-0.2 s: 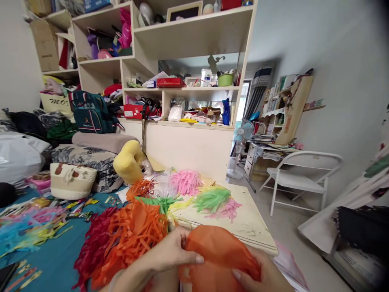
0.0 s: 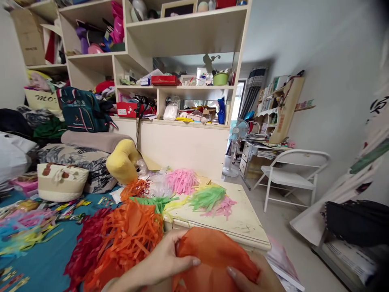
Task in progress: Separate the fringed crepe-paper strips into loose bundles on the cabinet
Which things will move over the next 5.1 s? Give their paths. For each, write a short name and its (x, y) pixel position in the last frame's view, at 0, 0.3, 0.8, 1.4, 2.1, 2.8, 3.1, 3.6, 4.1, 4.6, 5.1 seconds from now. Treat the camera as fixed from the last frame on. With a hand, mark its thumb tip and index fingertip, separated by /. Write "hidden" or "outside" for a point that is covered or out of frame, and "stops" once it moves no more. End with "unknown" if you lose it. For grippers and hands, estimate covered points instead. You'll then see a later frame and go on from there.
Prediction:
orange fringed crepe-paper sheet: (213, 260) (212, 283) (214, 282) (212, 260) (213, 268) (212, 273) (211, 271) outside outside (209, 286) (221, 290)
left hand: (203, 263)/(203, 255) (179, 276)/(170, 289) outside/(208, 285) (202, 279)/(195, 274) (202, 274)/(192, 274) (199, 279)/(184, 272) (196, 273)/(189, 277) (199, 280)/outside (203, 289)/outside outside/(214, 248) (213, 290)/(222, 287)
right hand: (228, 266)/(217, 255) outside (236, 282)/outside (214, 261)/(211, 263) (224, 263)/(218, 264) (223, 263)/(228, 278) (220, 274)/(216, 268) outside outside outside outside

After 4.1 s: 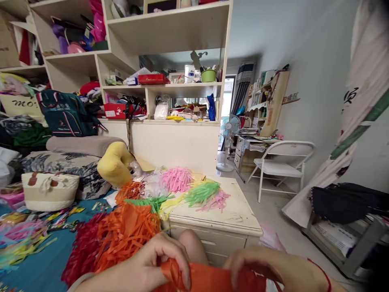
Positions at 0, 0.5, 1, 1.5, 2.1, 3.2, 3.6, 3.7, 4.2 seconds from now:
orange fringed crepe-paper sheet: (210, 277) (200, 270) (210, 270) (211, 279) (199, 273) (207, 286) outside outside (198, 278)
left hand: (191, 271)/outside outside/(205, 236) (200, 271)/(210, 268) (190, 276)/(196, 287) outside/(206, 259) (196, 284)/(203, 281) outside outside outside/(211, 251)
right hand: outside/(226, 291) (215, 282)/(217, 287) (229, 275)/(215, 278) outside (217, 281)/outside unknown

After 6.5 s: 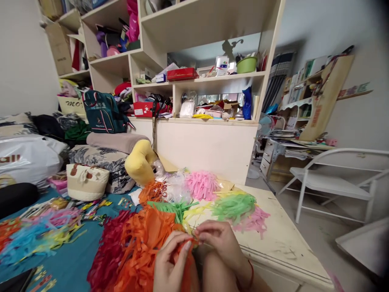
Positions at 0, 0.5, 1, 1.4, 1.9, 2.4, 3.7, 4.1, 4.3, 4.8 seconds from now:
stack of orange fringed crepe-paper sheets: (146, 245) (146, 245) (146, 245) (146, 245) (154, 254) (141, 266) hidden hidden outside outside
orange fringed crepe-paper sheet: (189, 251) outside outside (209, 248) (223, 193) (225, 196) stops
orange fringed crepe-paper sheet: hidden hidden hidden hidden hidden hidden (169, 219) (228, 221) (261, 265) outside
left hand: (191, 243)/(194, 241) (219, 289)/(231, 286) (232, 291)/(237, 275) (200, 238)/(200, 222) (167, 216)/(166, 213) (152, 225)/(146, 227) unknown
right hand: (194, 228)/(194, 227) outside (236, 282)/(235, 287) (228, 213)/(229, 218) (229, 190)/(229, 187) (166, 233)/(156, 228) (183, 204)/(181, 205) (240, 206)/(234, 204) (259, 243)/(256, 244) outside

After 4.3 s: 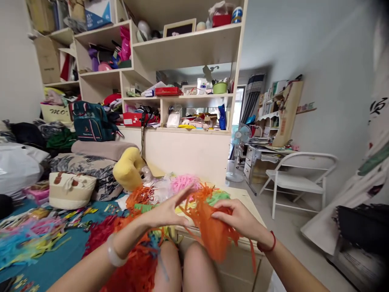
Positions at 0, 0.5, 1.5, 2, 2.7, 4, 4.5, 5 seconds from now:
orange fringed crepe-paper sheet: (213, 229) (221, 258) outside (243, 281) (248, 277) outside (241, 279) (240, 286)
left hand: (188, 224)/(191, 196) (194, 266)/(198, 247) outside/(222, 260) (230, 287)/(207, 279) unknown
right hand: (213, 215)/(212, 217) (235, 256)/(227, 251) outside outside/(264, 274) (259, 269)/(284, 256) outside/(244, 286) (256, 289)/(256, 285) outside/(244, 284)

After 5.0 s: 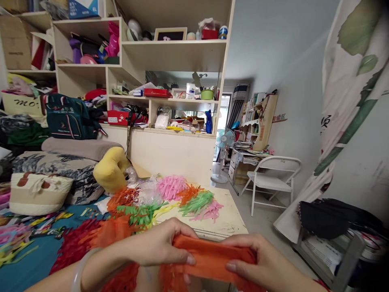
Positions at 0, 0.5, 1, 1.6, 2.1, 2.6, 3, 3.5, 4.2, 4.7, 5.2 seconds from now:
orange fringed crepe-paper sheet: (213, 260) (218, 279) (206, 281) (213, 270) (219, 279) (219, 284) (206, 288) (213, 280) (211, 268) (213, 269) outside
left hand: (199, 267)/(199, 261) (196, 272)/outside (184, 280)/outside (214, 275)/outside (197, 272)/(206, 285) (192, 275)/outside outside (199, 268)/(205, 274) (208, 266)/(205, 276) (200, 264)/(204, 266) outside
right hand: (226, 266)/(216, 260) outside outside (222, 277)/outside unknown

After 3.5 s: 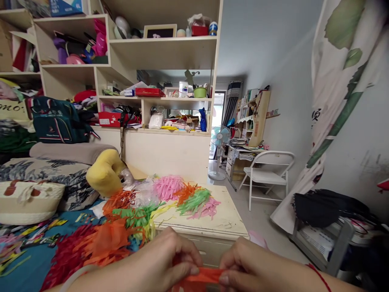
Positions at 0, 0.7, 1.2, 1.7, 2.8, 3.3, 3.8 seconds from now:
orange fringed crepe-paper sheet: (208, 277) (206, 265) (207, 266) (207, 291) (204, 269) (210, 264) (199, 263)
left hand: (193, 266)/(200, 271) (202, 264)/(200, 273) (194, 262)/(199, 264) outside (205, 280)/(218, 266) (209, 267)/(206, 267) (200, 263)/(200, 248)
right hand: (221, 275)/outside (212, 266)/(205, 282) (224, 273)/(210, 278) outside/(211, 280) (220, 280)/outside (214, 257)/(226, 279) (200, 251)/(205, 275)

